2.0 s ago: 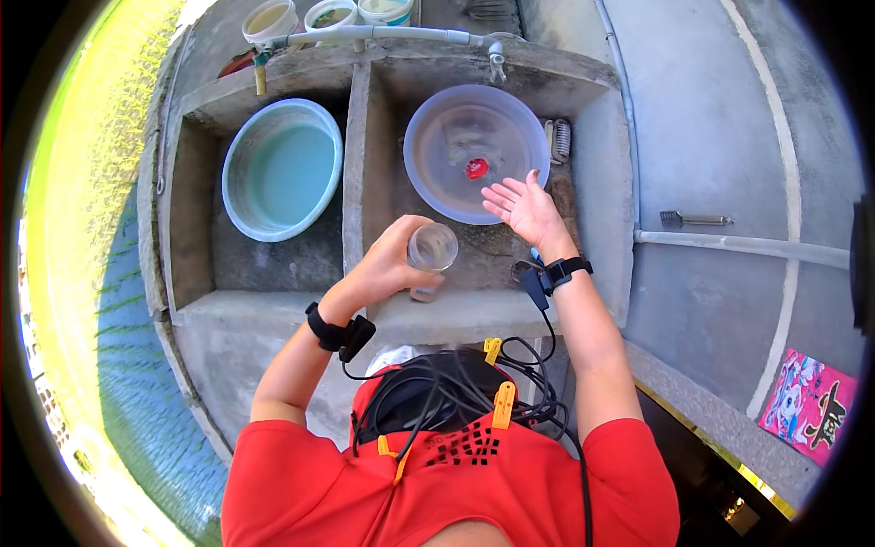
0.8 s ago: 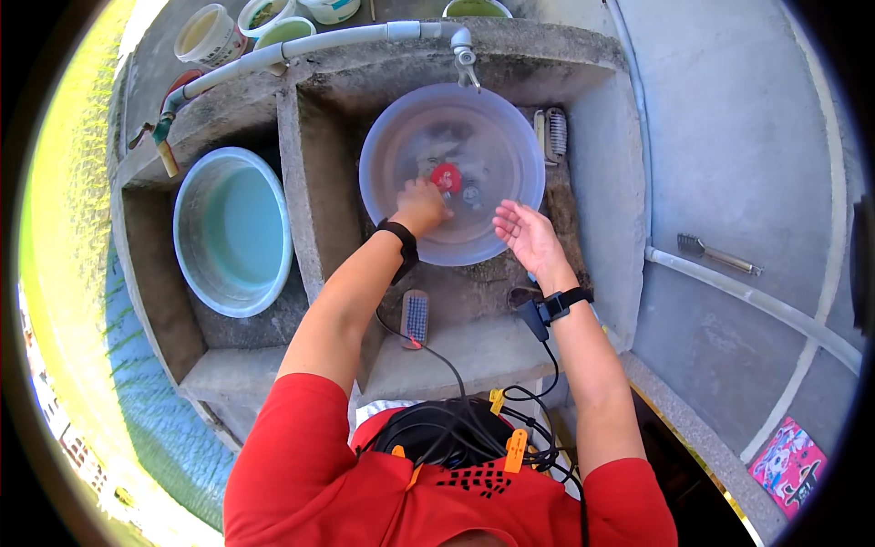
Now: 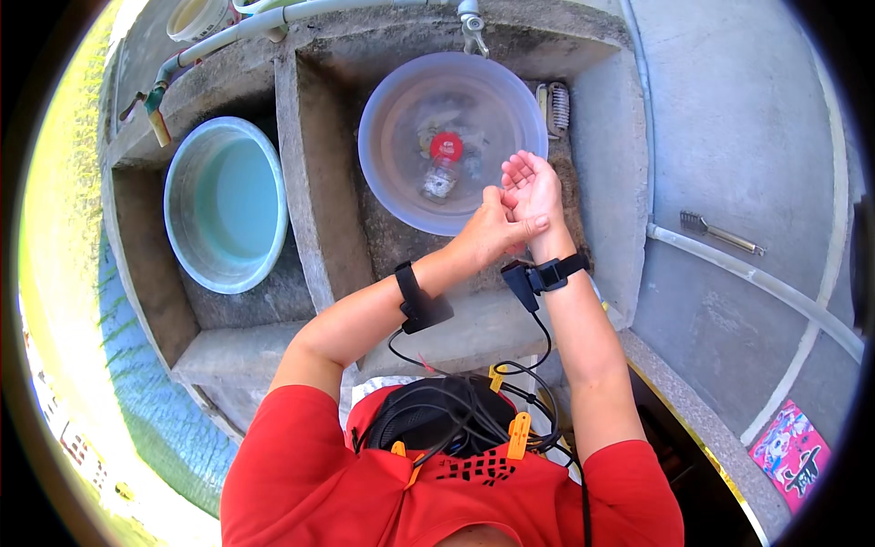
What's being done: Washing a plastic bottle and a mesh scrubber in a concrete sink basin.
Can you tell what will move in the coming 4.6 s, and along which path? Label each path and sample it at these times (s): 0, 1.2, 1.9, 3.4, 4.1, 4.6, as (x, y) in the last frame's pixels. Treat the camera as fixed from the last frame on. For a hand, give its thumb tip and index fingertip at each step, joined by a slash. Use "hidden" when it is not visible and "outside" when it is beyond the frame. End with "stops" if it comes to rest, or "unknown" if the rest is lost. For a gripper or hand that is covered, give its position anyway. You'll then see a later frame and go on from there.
left hand: (544, 215)/(514, 203) (530, 223)/(519, 202) (523, 224)/(521, 214) (515, 188)/(505, 203) (526, 228)/(518, 199) (496, 199)/(511, 202)
right hand: (531, 150)/(518, 149) (524, 142)/(512, 140) (515, 163)/(511, 156) (514, 161)/(521, 149) (512, 146)/(509, 145) (508, 153)/(519, 138)

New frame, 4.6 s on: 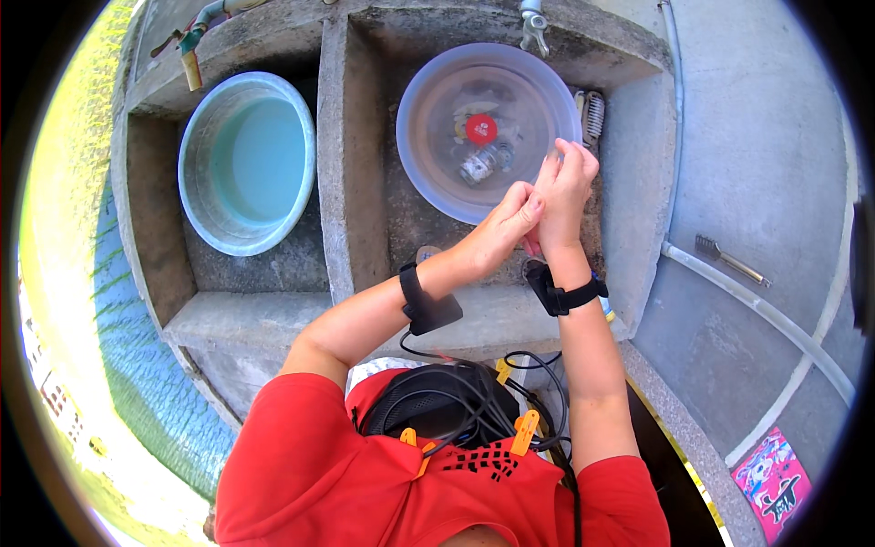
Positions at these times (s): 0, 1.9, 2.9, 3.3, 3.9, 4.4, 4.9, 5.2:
left hand: (538, 195)/(547, 200) (540, 192)/(536, 185) (542, 171)/(545, 196) (550, 203)/(552, 219) (565, 234)/(550, 242) (559, 227)/(555, 238) (558, 240)/(556, 241) (557, 239)/(551, 242)
right hand: (549, 151)/(560, 140) (557, 157)/(562, 143) (543, 167)/(557, 145) (578, 195)/(566, 165) (580, 191)/(568, 172) (578, 181)/(573, 155) (569, 180)/(563, 160) (590, 161)/(576, 144)

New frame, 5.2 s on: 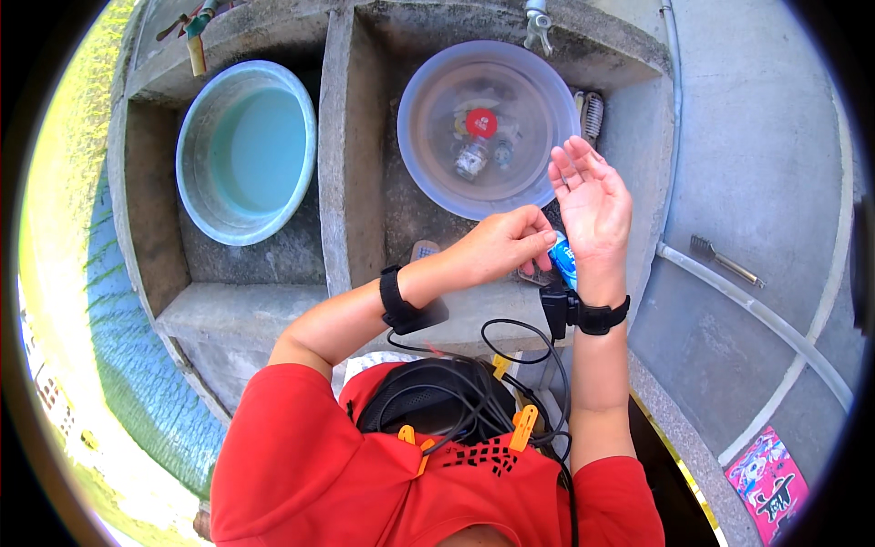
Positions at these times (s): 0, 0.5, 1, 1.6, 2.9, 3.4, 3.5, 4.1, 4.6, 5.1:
small clear plastic bottle: (472, 159) (472, 159) (472, 159) (473, 155) (511, 168) (566, 206) (567, 211) (678, 294) (641, 247) (629, 234)
gray steel mesh scrubber: hidden hidden hidden hidden (564, 213) (564, 213) (564, 213) (564, 213) (559, 217) (581, 239)
left hand: (556, 234)/(549, 237) (579, 263)/(554, 256) (476, 171)/(473, 162) (481, 162)/(462, 142) (491, 168)/(476, 141) (488, 152)/(498, 153) (486, 150)/(496, 153) (495, 165)/(520, 171) (475, 140)/(508, 168) (484, 157)/(491, 157)
right hand: (589, 158)/(576, 141) (585, 153)/(564, 143) (606, 154)/(573, 130) (609, 164)/(577, 140) (602, 220)/(584, 208) (632, 237)/(623, 226) (623, 235)/(616, 226) (548, 201)/(557, 175) (546, 214)/(552, 199) (569, 221)/(563, 212)

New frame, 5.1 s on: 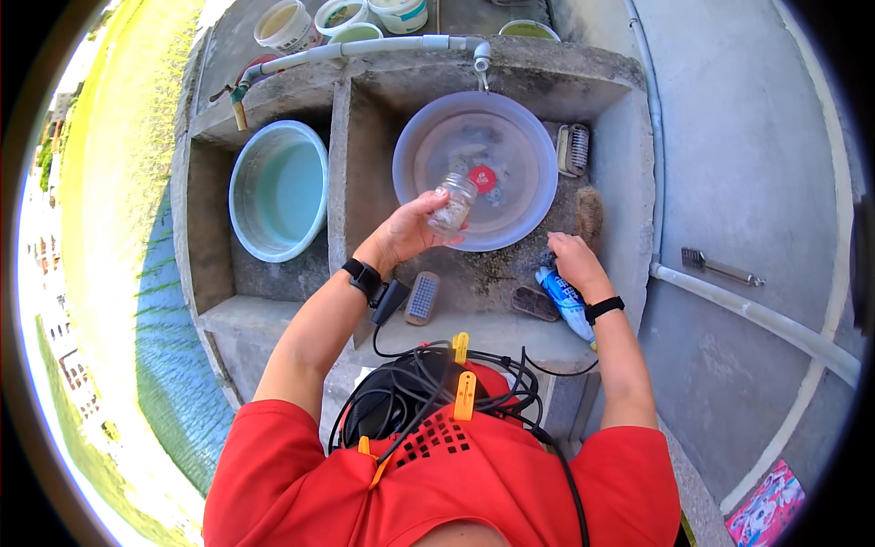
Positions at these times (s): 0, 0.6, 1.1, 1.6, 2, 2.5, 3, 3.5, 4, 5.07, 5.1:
small clear plastic bottle: (451, 204) (454, 208) (454, 211) (453, 213) (459, 214) (481, 220) (503, 222) (467, 198) (481, 216) stops
gray steel mesh scrubber: (548, 258) (549, 230) (587, 199) (588, 201) (587, 206) (624, 197) (606, 218) (603, 221) (603, 223) (558, 213) (553, 213)
long brown dried loofah: (588, 219) (593, 213) (591, 252) (576, 229) (568, 227) (596, 223) (579, 230) (580, 237) (567, 246) (593, 200) (593, 200)
left hand: (441, 188)/(458, 190) (447, 194)/(461, 193) (449, 194)/(461, 197) (448, 199)/(460, 199) (458, 203)/(466, 205) (485, 216)/(486, 208) (510, 224)/(499, 207) (476, 206)/(470, 179) (558, 252)/(569, 212) (429, 185)/(418, 166) (423, 185)/(411, 166)
right hand: (558, 250)/(552, 242) (562, 238)/(566, 225) (596, 197)/(598, 200) (612, 193)/(608, 191) (612, 194)/(605, 195) (645, 185)/(644, 192) (631, 206)/(627, 208) (628, 216)/(622, 217) (624, 222)/(618, 223) (574, 199)/(575, 204) (567, 198)/(569, 203)

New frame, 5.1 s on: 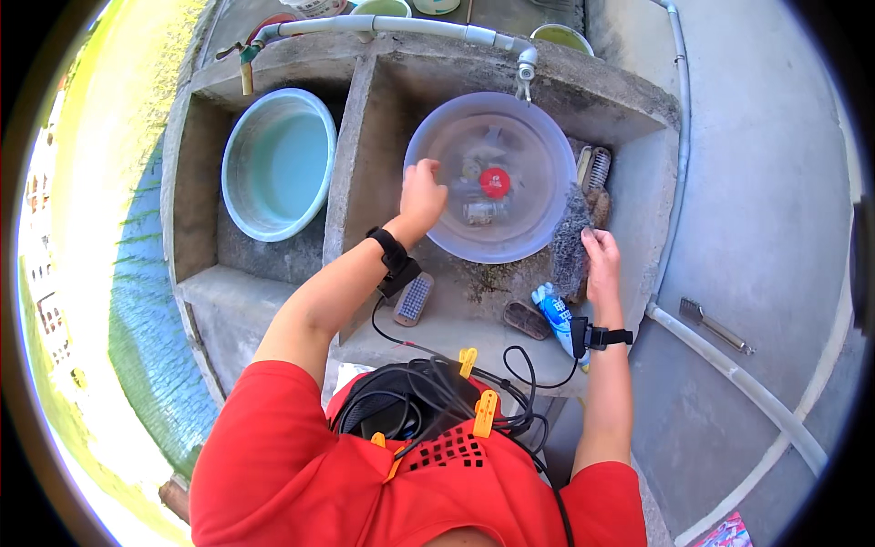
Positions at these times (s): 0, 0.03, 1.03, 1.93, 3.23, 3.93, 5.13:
small clear plastic bottle: (483, 213) (483, 213) (483, 213) (483, 213) (483, 213) (483, 213) (404, 273)
gray steel mesh scrubber: (570, 239) (565, 238) (520, 223) (520, 223) (520, 223) (520, 223) (432, 290)
translucent purple plastic basin: (489, 176) (492, 176) (492, 190) (435, 264) (326, 324) stops
left hand: (441, 183)/(433, 160) (434, 182)/(424, 159) (425, 158)/(429, 154) (316, 206)/(341, 209) (248, 279)/(263, 275) (272, 281)/(284, 256) (332, 329)/(365, 295)
right hand: (589, 227)/(588, 231) (582, 224)/(582, 229) (559, 228)/(562, 227) (536, 323)/(540, 323) (400, 369)/(410, 368) (418, 372)/(429, 370) (368, 327)/(411, 324)

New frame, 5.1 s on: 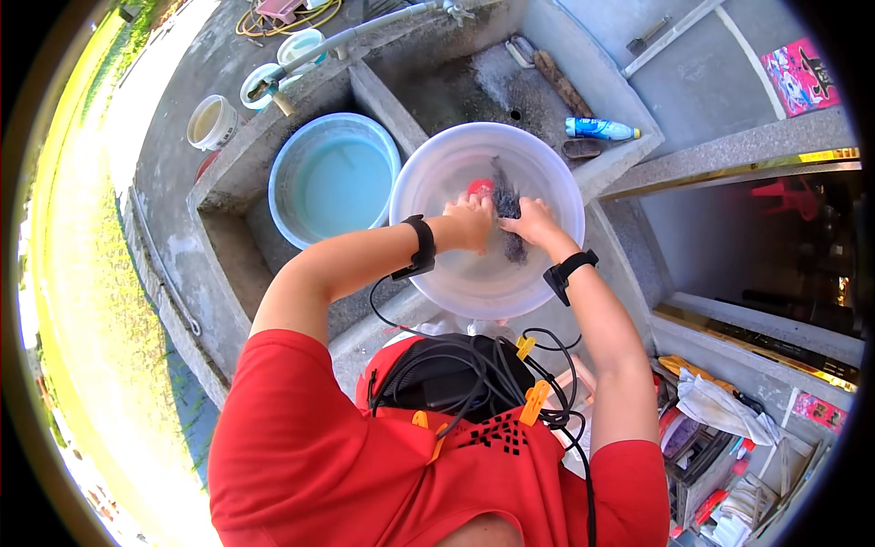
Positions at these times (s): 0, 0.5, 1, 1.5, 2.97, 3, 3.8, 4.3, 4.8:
gray steel mesh scrubber: (507, 209) (509, 222) (502, 228) (511, 222) (519, 211) (517, 212) (513, 233) (516, 224) (515, 211)
left hand: (481, 247)/(481, 197) (471, 230)/(469, 215) (483, 186)/(486, 198) (481, 227)/(479, 190) (470, 225)/(473, 192) (467, 225)/(469, 191) (469, 236)/(491, 201) (485, 204)/(487, 183) (483, 173)/(492, 198)
right hand: (504, 218)/(527, 191) (511, 230)/(522, 205) (502, 234)/(508, 201) (520, 233)/(520, 210) (523, 204)/(525, 192) (523, 208)/(524, 195) (494, 222)/(495, 195) (505, 216)/(506, 205) (511, 208)/(511, 189)

